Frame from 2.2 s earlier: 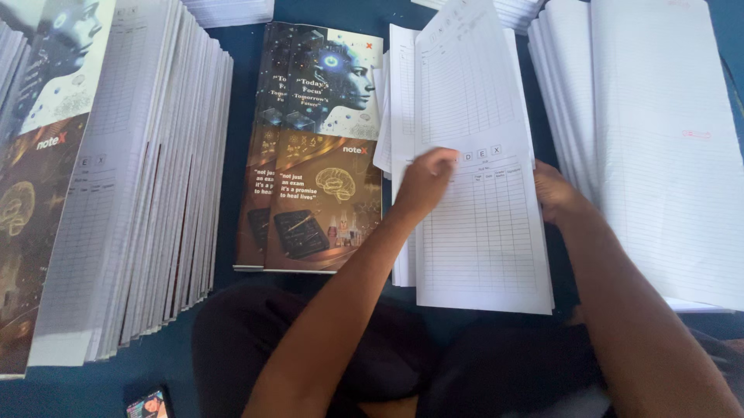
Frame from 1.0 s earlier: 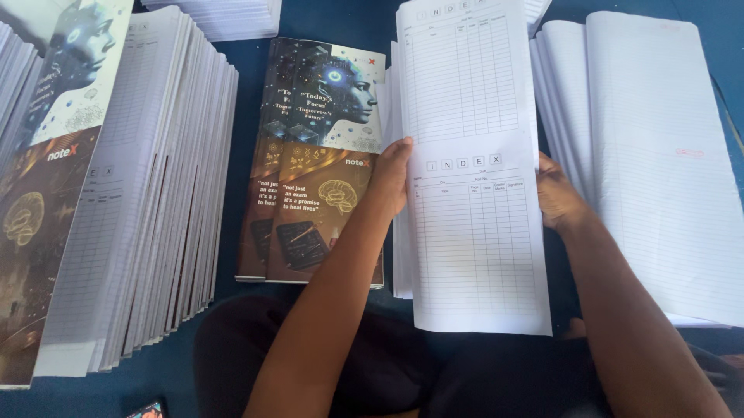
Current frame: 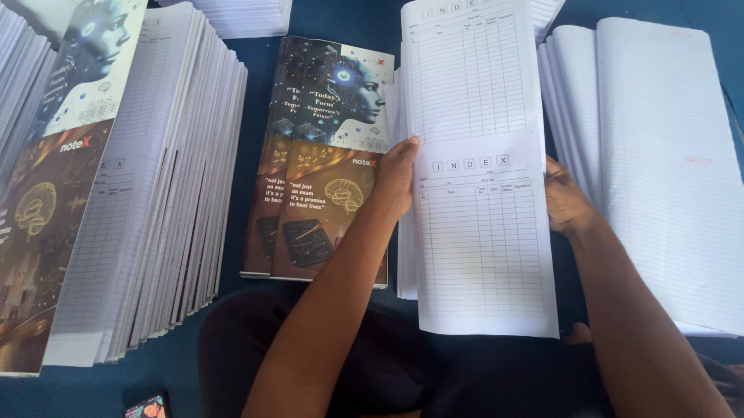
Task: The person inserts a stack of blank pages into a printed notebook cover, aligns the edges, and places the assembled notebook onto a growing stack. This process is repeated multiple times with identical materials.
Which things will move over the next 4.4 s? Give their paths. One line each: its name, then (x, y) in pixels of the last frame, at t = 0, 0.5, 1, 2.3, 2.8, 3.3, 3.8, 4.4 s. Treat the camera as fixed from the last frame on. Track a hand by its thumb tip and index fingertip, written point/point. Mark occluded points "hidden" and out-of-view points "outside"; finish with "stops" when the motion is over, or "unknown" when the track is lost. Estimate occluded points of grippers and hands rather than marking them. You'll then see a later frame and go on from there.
bundle of pages with index sheet: (481, 168) (475, 168) (470, 169) (476, 184) (478, 184) (478, 185) (475, 184) (473, 179)
left hand: (415, 140)/(424, 141) (419, 138)/(426, 145) (426, 147)/(428, 146) (440, 159)/(439, 159) (439, 157)/(440, 159) (441, 216)/(442, 215) stops
right hand: (510, 172)/(510, 151) (502, 173)/(501, 155) (495, 180)/(496, 152) (508, 161)/(509, 172) (500, 170)/(511, 166) (501, 175)/(511, 167) (493, 177)/(503, 167) (493, 175)/(501, 162)

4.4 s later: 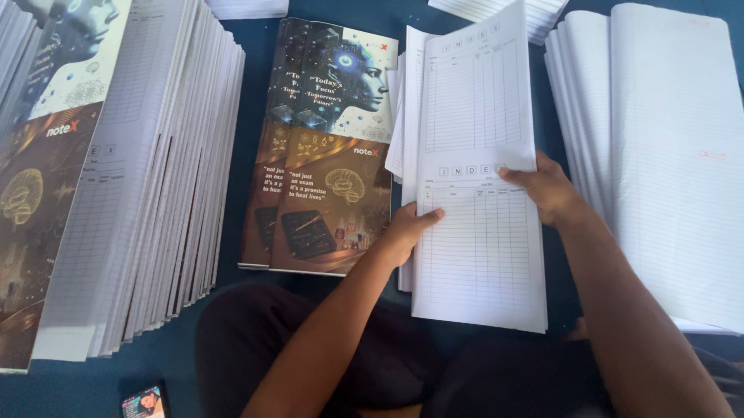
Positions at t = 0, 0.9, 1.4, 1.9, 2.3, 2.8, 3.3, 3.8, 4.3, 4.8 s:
bundle of pages with index sheet: (479, 172) (483, 169) (484, 171) (485, 172) (484, 173) (483, 174) (482, 172) (481, 171) (486, 168) (526, 156)
printed noteX notebook cover: (338, 143) (324, 137) (306, 134) (301, 125) (318, 129) (312, 127) (313, 139) (298, 122) (350, 110) (410, 132)
left hand: (442, 210)/(442, 209) (374, 206)/(344, 172) (350, 185)/(332, 161) (360, 192)/(342, 153) (359, 203)/(358, 157) (357, 201)/(349, 153) (352, 199)/(348, 191) (314, 144)/(314, 148) (357, 128)/(353, 131) (423, 178)/(426, 182)
right hand: (500, 168)/(508, 155) (504, 169)/(512, 151) (505, 169)/(515, 153) (506, 171)/(513, 154) (507, 172)/(515, 156) (504, 170)/(511, 155) (503, 169)/(510, 153) (504, 168)/(509, 151) (508, 166)/(514, 147) (551, 152)/(558, 133)

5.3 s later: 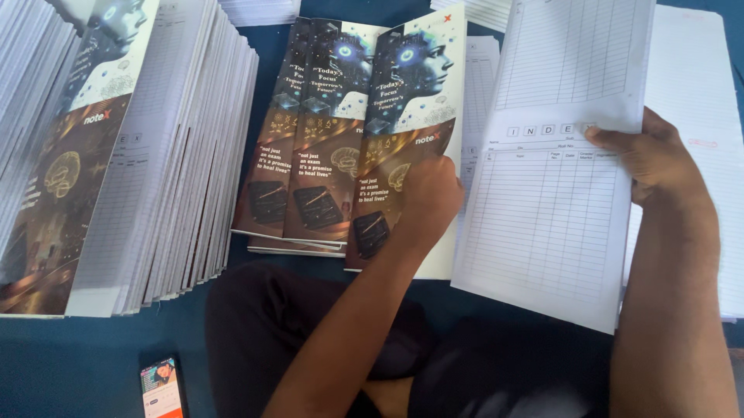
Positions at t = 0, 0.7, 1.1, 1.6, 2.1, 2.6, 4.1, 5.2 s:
bundle of pages with index sheet: (558, 145) (514, 143) (512, 153) (536, 162) hidden hidden hidden hidden
printed noteX notebook cover: (409, 139) (410, 132) (429, 137) (473, 158) (473, 151) (477, 136) (478, 137) (474, 145)
left hand: (453, 181)/(448, 180) (446, 181)/(450, 179) (460, 192)/(464, 189) (492, 202)/(494, 179) (411, 144)/(413, 129) (413, 132)/(413, 111) (416, 132)/(412, 112) (424, 143)/(425, 131)
right hand: (588, 129)/(603, 112) (533, 137)/(546, 115) (513, 146)/(519, 130) (513, 152)/(515, 130) (511, 153)/(511, 128) (514, 152)/(515, 131) (522, 152)/(520, 145) (514, 168)/(516, 145)

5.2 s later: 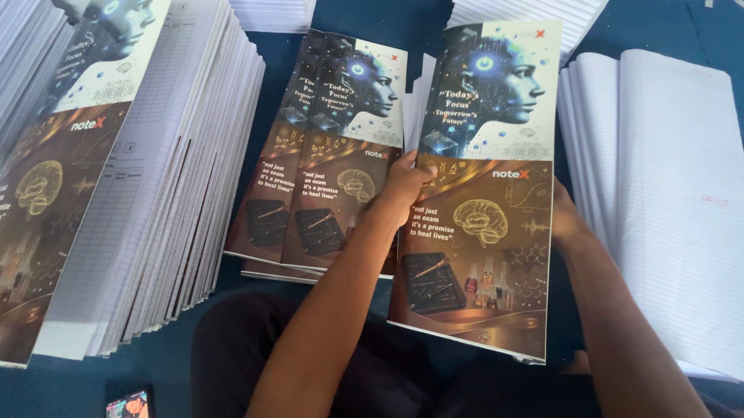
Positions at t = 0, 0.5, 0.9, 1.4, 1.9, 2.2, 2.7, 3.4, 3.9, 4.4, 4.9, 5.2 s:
printed noteX notebook cover: (484, 174) (472, 185) (475, 185) (473, 181) (443, 121) (372, 91) (190, 79) (156, 134) (159, 134) (171, 129) (168, 122) (170, 120)
left hand: (434, 169)/(435, 157) (428, 180)/(429, 172) (432, 170)/(435, 172) (428, 208)/(428, 196) (380, 164)/(388, 134) (292, 135)/(307, 121) (85, 142)/(98, 126) (67, 184)/(79, 169) (77, 180)/(83, 172) (89, 182)/(91, 129) (85, 166)/(100, 154) (98, 167)/(102, 121)
right hand: (521, 200)/(524, 177) (544, 176)/(523, 183) (513, 191)/(510, 188) (514, 180)/(512, 183) (516, 138)/(499, 117) (460, 112)/(439, 87) (245, 123)/(245, 95) (187, 168)/(189, 148) (184, 167)/(204, 160) (197, 160)/(232, 128) (202, 154)/(236, 121) (196, 145)/(218, 140)

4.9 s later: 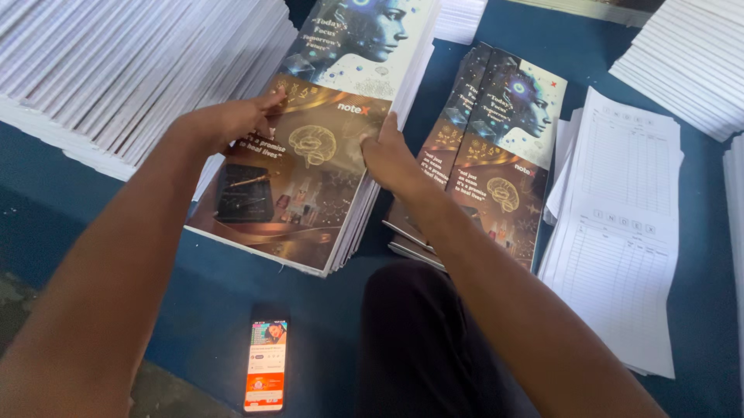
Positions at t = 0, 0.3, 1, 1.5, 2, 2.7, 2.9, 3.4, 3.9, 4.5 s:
printed noteX notebook cover: (329, 102) (327, 101) (320, 88) (303, 82) stops
left hand: (275, 124)/(278, 117) (280, 128)/(289, 89) (371, 61)/(382, 49) (544, 129)/(547, 122) (557, 261)/(562, 243) (537, 290)/(564, 268) (539, 289)/(565, 268) (554, 277)/(571, 267) (642, 254)/(616, 244) (653, 223)/(649, 220)
right hand: (367, 137)/(397, 115) (379, 128)/(382, 128) (539, 114)/(506, 127) (630, 175)/(598, 185) (676, 271)/(665, 277) (644, 290)/(656, 295) (651, 292)/(661, 292) (656, 276)/(654, 282) (635, 272)/(645, 283) (665, 258)/(666, 274)

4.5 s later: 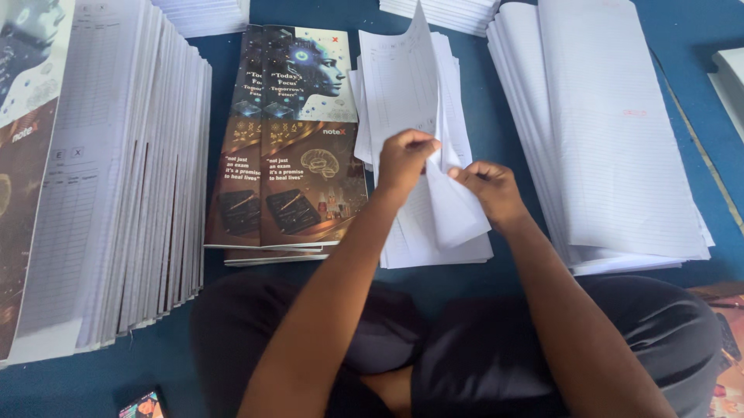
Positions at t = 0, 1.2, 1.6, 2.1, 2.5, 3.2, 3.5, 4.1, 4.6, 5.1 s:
folded index sheet: (416, 142) (403, 149) (406, 151) (412, 155) stops
folded bundle of lined pages: (613, 122) (613, 122) (613, 122) (613, 122) (610, 121) (602, 120) (605, 119) (604, 121) (589, 124) (570, 133)
left hand: (438, 144)/(436, 141) (315, 181)/(310, 183) (321, 190)/(313, 188) (328, 189)/(317, 184) (335, 176)/(326, 158) (514, 191)/(504, 194) (575, 205)/(556, 203) (582, 201)/(565, 213) (553, 187)/(543, 197) (500, 180)/(501, 188)
right hand: (452, 173)/(459, 186) (494, 194)/(506, 206) (495, 196)/(514, 193) (529, 160)/(546, 158) (543, 197)/(571, 167) (551, 191)/(573, 162) (548, 186)/(570, 163) (570, 158)/(589, 158) (608, 154)/(644, 165) (606, 132)/(613, 145)

